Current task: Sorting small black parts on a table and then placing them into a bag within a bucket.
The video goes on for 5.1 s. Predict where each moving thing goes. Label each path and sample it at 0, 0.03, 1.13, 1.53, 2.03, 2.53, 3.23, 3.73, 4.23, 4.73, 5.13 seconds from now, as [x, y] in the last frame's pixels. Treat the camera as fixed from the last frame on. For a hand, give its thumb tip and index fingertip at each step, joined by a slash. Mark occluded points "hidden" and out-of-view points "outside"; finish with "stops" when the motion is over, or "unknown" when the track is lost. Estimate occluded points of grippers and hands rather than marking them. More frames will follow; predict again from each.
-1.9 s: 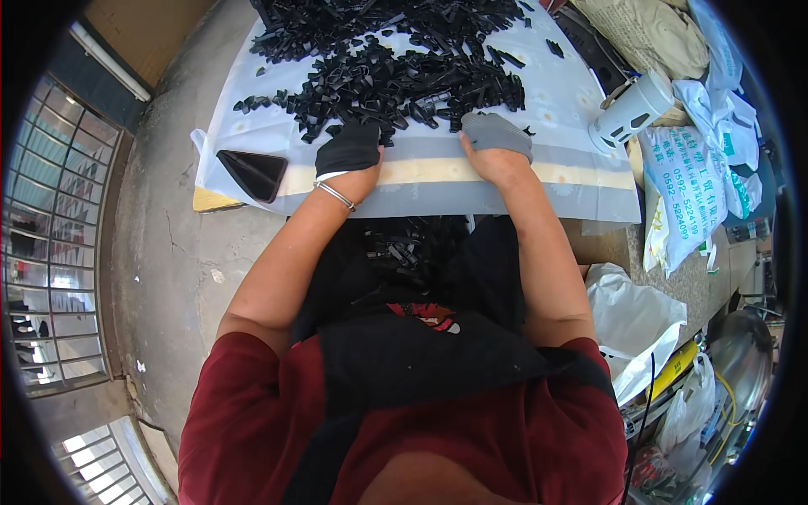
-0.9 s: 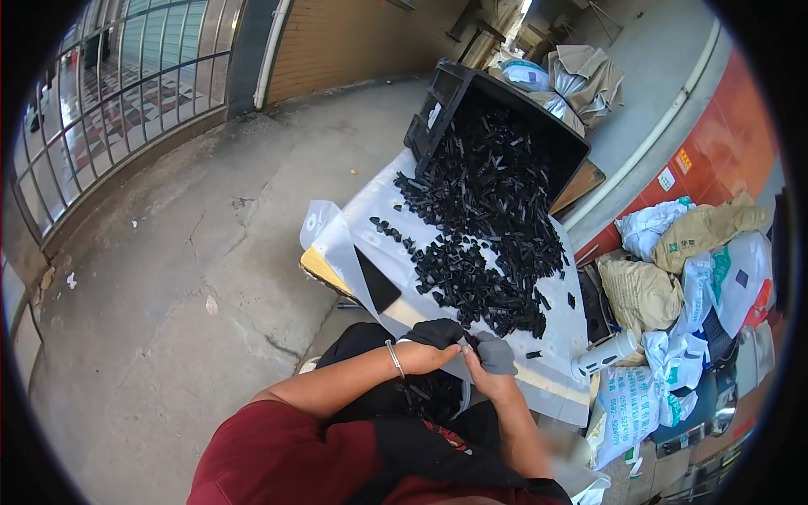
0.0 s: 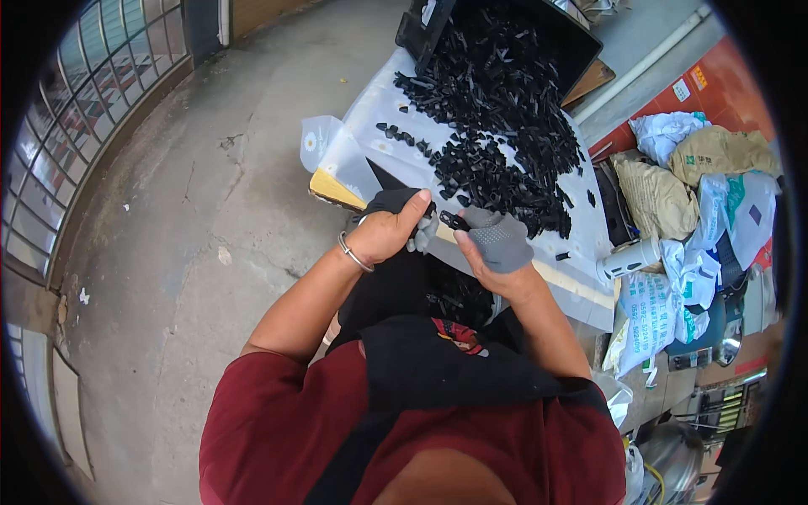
long black plastic clip: [563, 256] [563, 256] [551, 265] [550, 258] [508, 253] [514, 269] [518, 273] [512, 281] hidden hidden hidden
long black plastic clip: hidden hidden hidden hidden hidden hidden hidden hidden hidden [539, 255] [527, 268]
left hand: [429, 202]/[430, 218] [428, 198]/[428, 217] [481, 234]/[481, 223] [476, 231]/[475, 220] [507, 245]/[501, 253] [510, 256]/[505, 263] [511, 249]/[494, 260] [516, 267]/[500, 274] [485, 237]/[481, 228] [486, 248]/[489, 238] [477, 238]/[479, 224]
right hand: [460, 241]/[463, 229] [460, 239]/[464, 226] [556, 266]/[555, 263] [555, 269]/[555, 263] [508, 268]/[516, 253] [516, 279]/[526, 269] [524, 285]/[527, 276] [508, 288]/[510, 281] [544, 236]/[542, 221] [539, 262]/[543, 251] [533, 273]/[533, 266]

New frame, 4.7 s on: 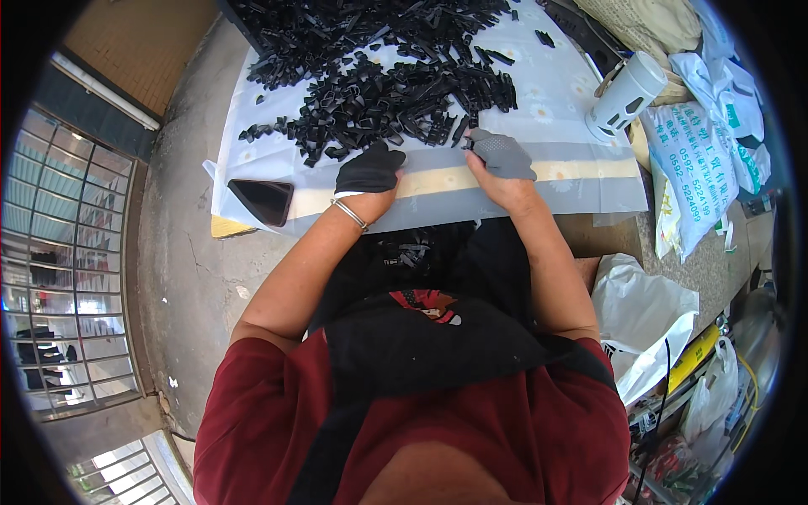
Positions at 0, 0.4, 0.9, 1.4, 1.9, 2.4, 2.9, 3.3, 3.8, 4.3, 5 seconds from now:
long black plastic clip: [468, 143] [448, 173] [418, 218] [419, 200] [416, 209] hidden hidden hidden hidden hidden hidden
long black plastic clip: hidden hidden hidden hidden hidden hidden hidden hidden [406, 204] [407, 204] [405, 225]
long black plastic clip: [458, 131] [458, 131] [458, 131] [458, 131] [458, 131] [451, 143] [444, 155] [429, 152] stops
left hand: [396, 171]/[397, 157] [381, 166]/[377, 148] [420, 217]/[422, 184] [392, 180]/[406, 195] [412, 191]/[411, 201] [371, 149]/[370, 134] [373, 153]/[366, 141] [397, 204]/[398, 198] [397, 206]/[408, 206] [373, 187]/[388, 200] [395, 209]/[397, 210]
right hand: [472, 151]/[471, 135] [474, 169]/[474, 157] [421, 228]/[415, 202] [431, 211]/[436, 197] [417, 221]/[424, 209] [467, 141]/[460, 131] [461, 154]/[459, 145] [447, 168]/[448, 155] [406, 221]/[410, 200] [416, 217]/[422, 200] [406, 237]/[405, 217]

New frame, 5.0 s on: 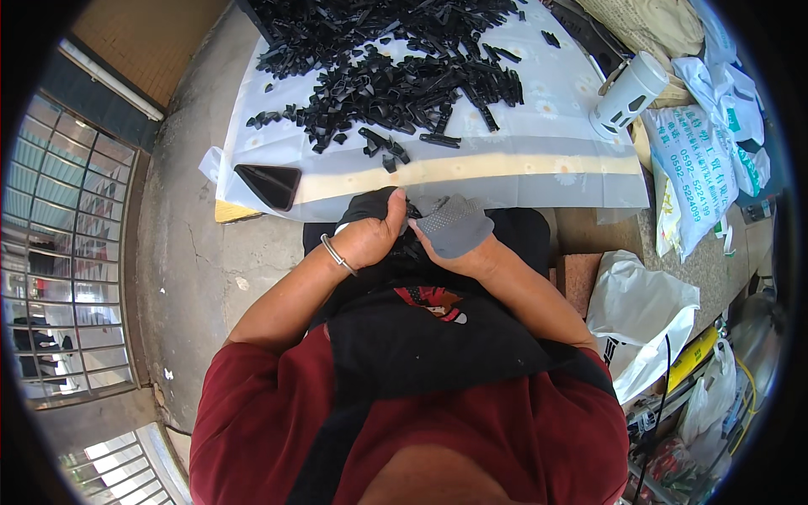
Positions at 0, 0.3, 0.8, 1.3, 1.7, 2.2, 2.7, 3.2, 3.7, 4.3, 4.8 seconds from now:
long black plastic clip: [439, 140] [439, 140] [439, 140] [426, 144] [392, 201] [392, 197] [397, 197] hidden hidden hidden hidden
left hand: [404, 195]/[405, 197] [396, 191]/[400, 200] [406, 192]/[396, 198] [383, 163]/[378, 152] [388, 198]/[396, 165] [389, 191]/[398, 195] [381, 181]/[392, 198] [393, 200]/[392, 204] [371, 175]/[363, 173] [382, 171]/[370, 157] [386, 159]/[385, 147]
right hand: [414, 223]/[413, 203] [422, 225]/[424, 206] [425, 220]/[430, 203] [435, 154]/[442, 147] [404, 207]/[398, 183] [393, 209]/[400, 190] [412, 210]/[419, 196] [399, 214]/[399, 199] [389, 147]/[390, 145] [436, 134]/[444, 132] [458, 157]/[468, 149]

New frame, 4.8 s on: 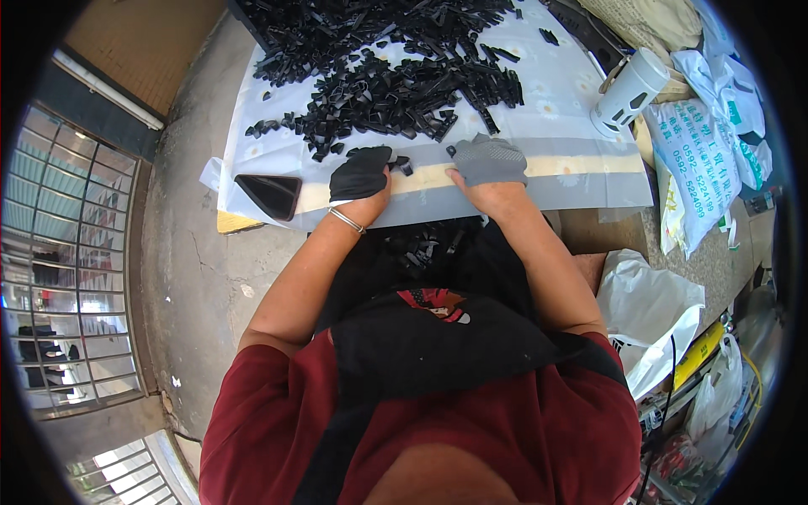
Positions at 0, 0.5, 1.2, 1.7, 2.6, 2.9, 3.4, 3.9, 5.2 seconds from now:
long black plastic clip: [452, 151] [410, 194] [411, 202] hidden hidden hidden hidden hidden hidden
long black plastic clip: [446, 126] [446, 126] [446, 126] [446, 126] [435, 162] [407, 181] [414, 192] [412, 194] [409, 215]
left hand: [385, 165]/[384, 153] [407, 198]/[397, 158] [392, 184]/[401, 203] [407, 199]/[402, 206] [387, 169]/[385, 165] [397, 193]/[407, 196] [385, 173]/[399, 191] [391, 174]/[400, 193] [398, 193]/[401, 207]
right hand: [458, 161]/[467, 152] [414, 206]/[416, 186] [425, 213]/[433, 197] [411, 227]/[413, 212] [441, 174]/[442, 156] [417, 196]/[421, 178] [421, 207]/[427, 189] [423, 208]/[431, 193] [419, 229]/[421, 215]

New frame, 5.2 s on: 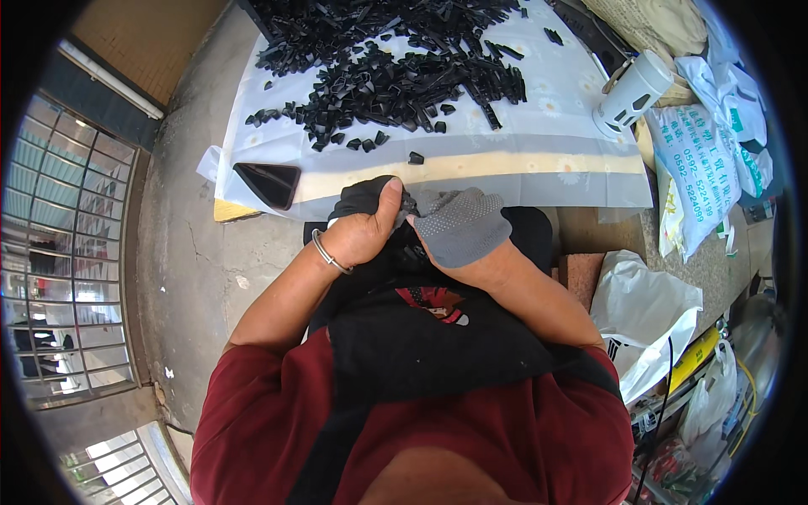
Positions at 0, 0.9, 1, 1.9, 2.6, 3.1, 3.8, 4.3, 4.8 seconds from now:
long black plastic clip: [409, 205] [406, 193] [404, 193] [462, 183] hidden hidden hidden hidden hidden
long black plastic clip: hidden hidden hidden hidden hidden [427, 158] [420, 192] [416, 199] hidden
left hand: [398, 183]/[401, 197] [375, 169]/[382, 195] [375, 169]/[382, 192] [382, 212]/[378, 199] [411, 162]/[415, 155] [422, 157]/[427, 173] [385, 171]/[394, 195] [409, 182]/[408, 193] [384, 126]/[381, 104]
right hand: [418, 220]/[421, 206] [409, 215]/[416, 188] [411, 216]/[419, 187] [466, 204]/[479, 196] [476, 119]/[482, 117] [432, 177]/[436, 152] [428, 206]/[436, 190] [413, 213]/[418, 199] [438, 137]/[441, 128]

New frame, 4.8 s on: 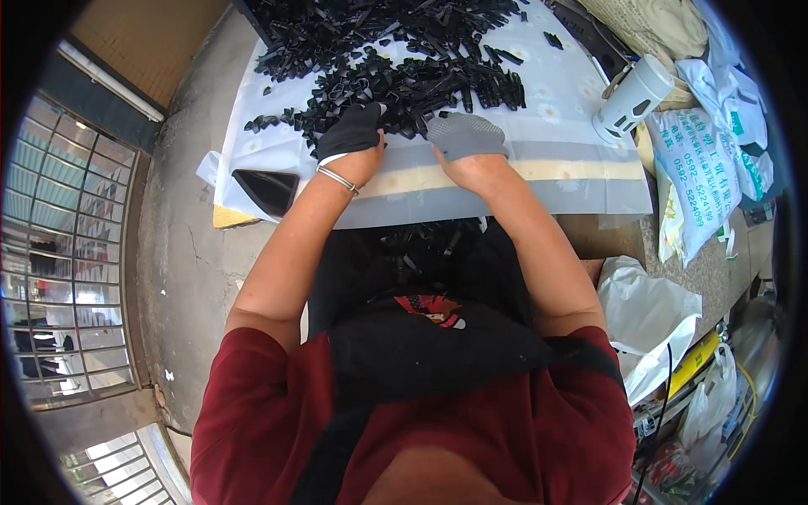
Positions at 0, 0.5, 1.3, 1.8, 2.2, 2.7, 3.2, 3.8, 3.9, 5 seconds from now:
white bucket of black parts: [425, 251] [425, 251] [425, 251] [425, 251] [423, 247] [421, 245] [420, 251] [431, 254] [420, 271] [420, 271]
long black plastic clip: hidden [430, 139] [444, 172] [452, 219] hidden hidden hidden hidden hidden [408, 233]
left hand: [383, 132]/[380, 110] [395, 157]/[390, 138] [378, 153]/[392, 161] [390, 226]/[388, 232] [411, 308]/[401, 305] [406, 315]/[392, 314] [425, 292]/[427, 280] [417, 234]/[421, 214] [422, 252]/[423, 235] [393, 216]/[403, 229]
right hand: [437, 144]/[440, 135] [438, 153]/[441, 138] [460, 185]/[458, 183] [462, 229]/[463, 219] [460, 275]/[465, 269] [446, 279]/[448, 275] [460, 273]/[462, 269] [486, 294]/[484, 295] [478, 285]/[477, 281] [419, 247]/[431, 233]

